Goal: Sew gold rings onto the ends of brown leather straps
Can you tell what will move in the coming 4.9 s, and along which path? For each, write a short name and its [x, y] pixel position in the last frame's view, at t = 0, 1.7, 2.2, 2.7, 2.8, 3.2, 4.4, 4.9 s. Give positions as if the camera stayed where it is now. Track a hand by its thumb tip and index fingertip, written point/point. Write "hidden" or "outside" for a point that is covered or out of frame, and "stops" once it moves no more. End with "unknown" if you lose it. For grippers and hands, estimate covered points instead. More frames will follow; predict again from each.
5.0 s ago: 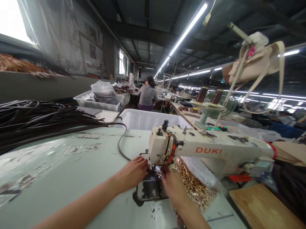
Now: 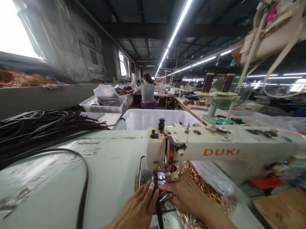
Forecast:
dark brown leather strap: [157, 200] [159, 204] [159, 204] [160, 203] [160, 203] [159, 204] [152, 173] [151, 180]
left hand: outside/[161, 191] outside/[161, 192] outside/[161, 193] [159, 228]/[161, 194] [158, 227]/[161, 193] [157, 228]/[162, 194] [157, 219]/[155, 202] outside/[159, 202]
right hand: [168, 194]/[162, 194] [175, 183]/[174, 187] [174, 187]/[173, 189] [175, 186]/[171, 186] [173, 185]/[170, 184] [169, 181]/[168, 181] unknown

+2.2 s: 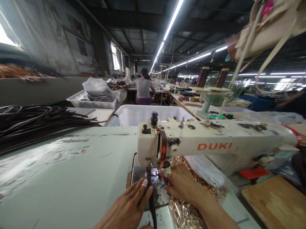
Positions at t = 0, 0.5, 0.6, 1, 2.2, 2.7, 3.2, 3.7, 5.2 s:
dark brown leather strap: [152, 200] [152, 199] [152, 199] [152, 200] [145, 169] [143, 177] [152, 203] stops
left hand: [150, 226]/[153, 189] [151, 224]/[154, 190] [150, 223]/[154, 189] [150, 225]/[155, 190] [149, 215]/[147, 198] outside/[151, 198] [150, 228]/[154, 194] outside/[152, 197] [149, 228]/[154, 196]
right hand: [167, 182]/[166, 184] [168, 181]/[164, 181] [166, 180]/[163, 180] [162, 176]/[161, 177] unknown

